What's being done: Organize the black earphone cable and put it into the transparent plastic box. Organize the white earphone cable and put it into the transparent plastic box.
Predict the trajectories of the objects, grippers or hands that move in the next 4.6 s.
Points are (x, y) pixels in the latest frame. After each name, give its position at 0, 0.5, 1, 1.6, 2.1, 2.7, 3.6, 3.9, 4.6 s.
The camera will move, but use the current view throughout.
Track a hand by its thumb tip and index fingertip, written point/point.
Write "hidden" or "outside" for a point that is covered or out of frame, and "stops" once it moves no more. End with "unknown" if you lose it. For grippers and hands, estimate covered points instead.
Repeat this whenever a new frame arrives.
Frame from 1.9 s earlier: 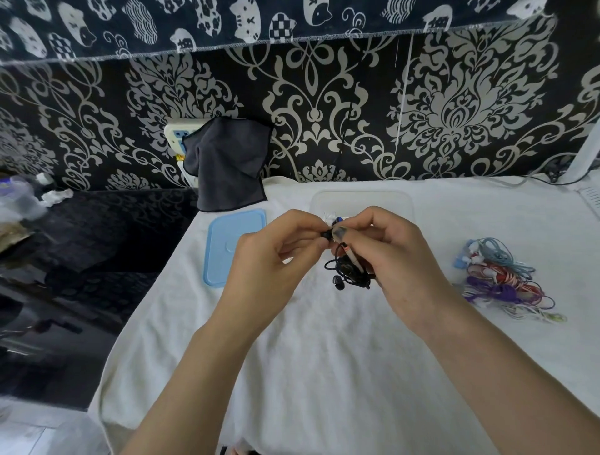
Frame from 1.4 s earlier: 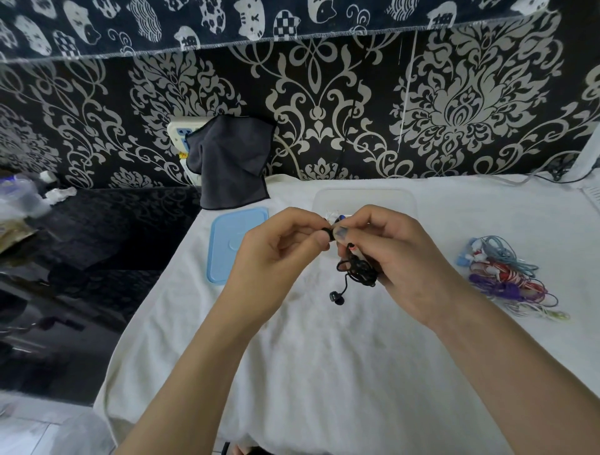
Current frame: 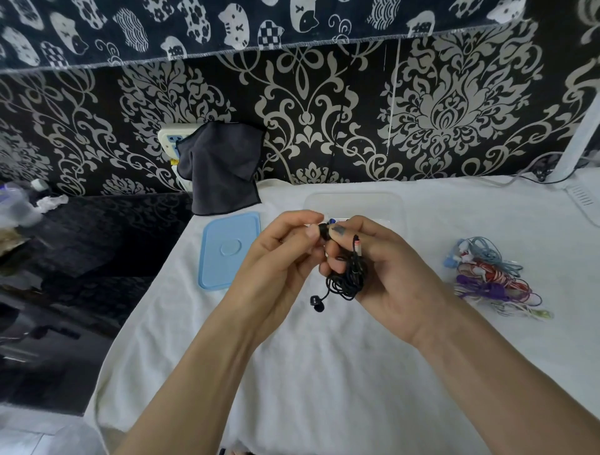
black earphones: (346, 277) (346, 274) (344, 278) (352, 275) (352, 260) (371, 194) (349, 228) stops
white earphones: hidden hidden hidden hidden hidden hidden (434, 291) (429, 291) (413, 272)
left hand: (318, 230)/(325, 227) (317, 232)/(321, 235) (320, 238)/(315, 240) (326, 239)/(316, 241) (320, 225)/(325, 215) (329, 223)/(333, 222) (359, 266)/(365, 244) (366, 303)/(374, 281) (407, 312)/(388, 270)
right hand: (329, 232)/(334, 239) (329, 230)/(329, 236) (329, 234)/(326, 242) (329, 225)/(324, 232) (332, 217)/(328, 223) (384, 174)/(393, 163) (443, 234)/(423, 222) (427, 294)/(415, 271) (422, 242)/(409, 231)

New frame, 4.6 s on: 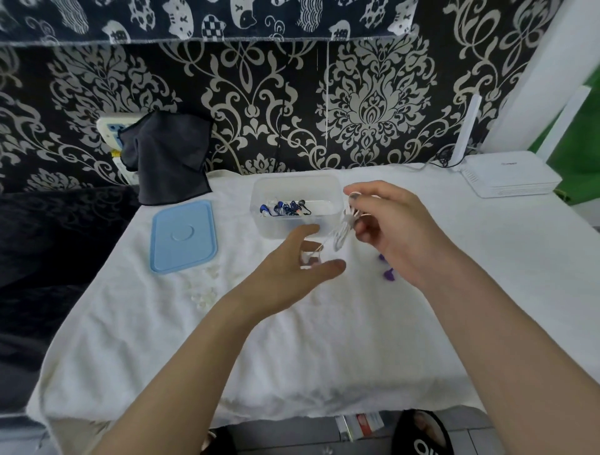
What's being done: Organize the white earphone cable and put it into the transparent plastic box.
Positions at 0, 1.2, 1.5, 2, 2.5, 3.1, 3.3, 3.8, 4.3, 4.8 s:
white earphones: (345, 226) (297, 285) (300, 278) (298, 283) (288, 277) (295, 275) (298, 275) (329, 277) (342, 277) (333, 269)
left hand: (342, 259)/(327, 231) (248, 234)/(244, 254) (215, 247)/(228, 259) (208, 278)/(213, 267) (206, 277)/(201, 268) (207, 273)/(207, 273) (204, 271)/(204, 275) (267, 279)/(264, 275) (268, 269)/(265, 262) (267, 253)/(269, 245)
right hand: (351, 202)/(341, 195) (250, 245)/(250, 254) (256, 240)/(258, 252) (252, 253)/(242, 257) (249, 247)/(239, 248) (255, 245)/(244, 246) (258, 245)/(248, 245) (283, 243)/(277, 247) (292, 246)/(285, 249) (279, 236)/(279, 237)

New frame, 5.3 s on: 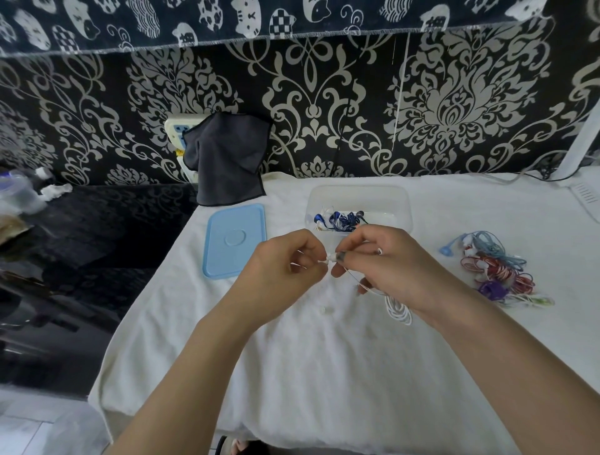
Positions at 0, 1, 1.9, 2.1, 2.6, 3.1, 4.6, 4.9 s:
white earphones: (395, 305) (395, 300) (400, 300) (393, 294) (392, 288) (381, 294) stops
left hand: (323, 268)/(322, 263) (323, 270)/(326, 259) (328, 271)/(327, 258) (315, 261)/(323, 250) (336, 275)/(345, 270) (331, 254)/(336, 275) (323, 263)/(320, 255) (324, 263)/(322, 254)
right hand: (340, 254)/(336, 257) (343, 257)/(332, 257) (337, 257)/(334, 257) (342, 245)/(337, 242) (348, 231)/(343, 222) (343, 252)/(333, 251) (337, 249)/(333, 250) (337, 249)/(334, 249)

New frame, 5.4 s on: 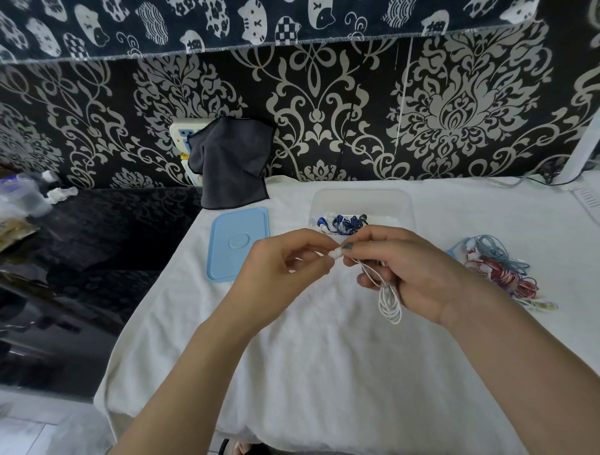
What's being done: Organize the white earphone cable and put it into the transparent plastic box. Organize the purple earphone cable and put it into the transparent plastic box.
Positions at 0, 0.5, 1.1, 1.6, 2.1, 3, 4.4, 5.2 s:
white earphones: (388, 298) (389, 299) (382, 264) (382, 218) (375, 220) stops
purple earphones: (490, 292) (490, 292) (490, 292) (490, 292) (490, 292) (482, 287) (320, 293) (337, 281)
left hand: (326, 262)/(336, 253) (329, 264)/(333, 254) (330, 214)/(335, 207) (354, 223)/(368, 214) (365, 245)/(378, 240) (397, 290)/(395, 276) (280, 295)/(282, 286) (304, 277)/(308, 274)
right hand: (341, 253)/(338, 252) (342, 254)/(340, 248) (352, 218)/(349, 214) (382, 202)/(381, 187) (419, 194)/(413, 180) (443, 262)/(443, 255) (325, 271)/(315, 272) (332, 263)/(325, 266)

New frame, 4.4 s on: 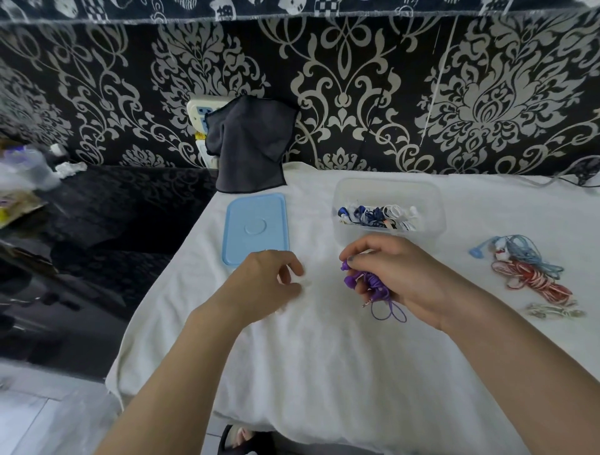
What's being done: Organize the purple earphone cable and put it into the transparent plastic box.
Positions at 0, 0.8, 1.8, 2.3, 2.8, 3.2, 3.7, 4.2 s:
purple earphones: (373, 285) (384, 277) (397, 269) (394, 267) (399, 259) (400, 258) (409, 261) (419, 261)
left hand: (299, 285)/(302, 276) (327, 267)/(331, 265) (355, 254)/(348, 250) (350, 251)/(349, 246) (358, 243)/(361, 236) (359, 243)/(356, 237) (365, 244)/(364, 235) (369, 241)/(363, 239)
right hand: (352, 262)/(341, 263) (359, 254)/(352, 257) (370, 242)/(365, 245) (365, 240)/(366, 243) (363, 235)/(360, 241) (362, 233)/(362, 238) (366, 235)/(366, 240) (370, 235)/(370, 240)

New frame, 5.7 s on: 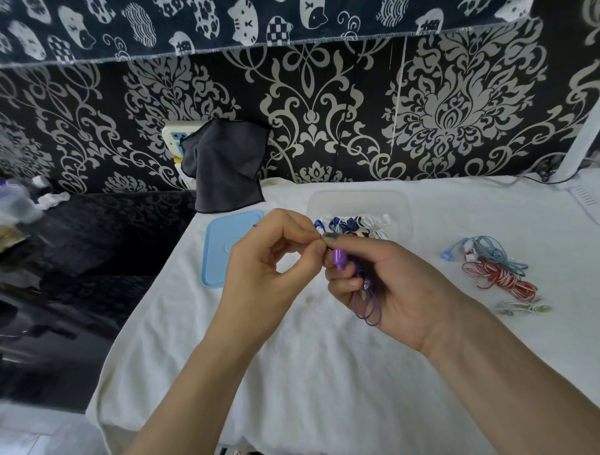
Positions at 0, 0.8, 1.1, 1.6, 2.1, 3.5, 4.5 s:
purple earphones: (361, 281) (362, 272) (364, 262) (357, 267) (357, 284) (357, 278) (362, 274)
left hand: (320, 247)/(315, 248) (311, 254)/(310, 243) (311, 255)/(307, 247) (322, 248)/(327, 262) (319, 251)/(317, 276) (318, 264)/(322, 258) (323, 257)/(326, 248)
right hand: (322, 243)/(328, 249) (326, 243)/(303, 250) (334, 235)/(318, 236) (334, 242)/(330, 227) (329, 251)/(317, 244) (331, 247)/(321, 244) (336, 241)/(327, 239)

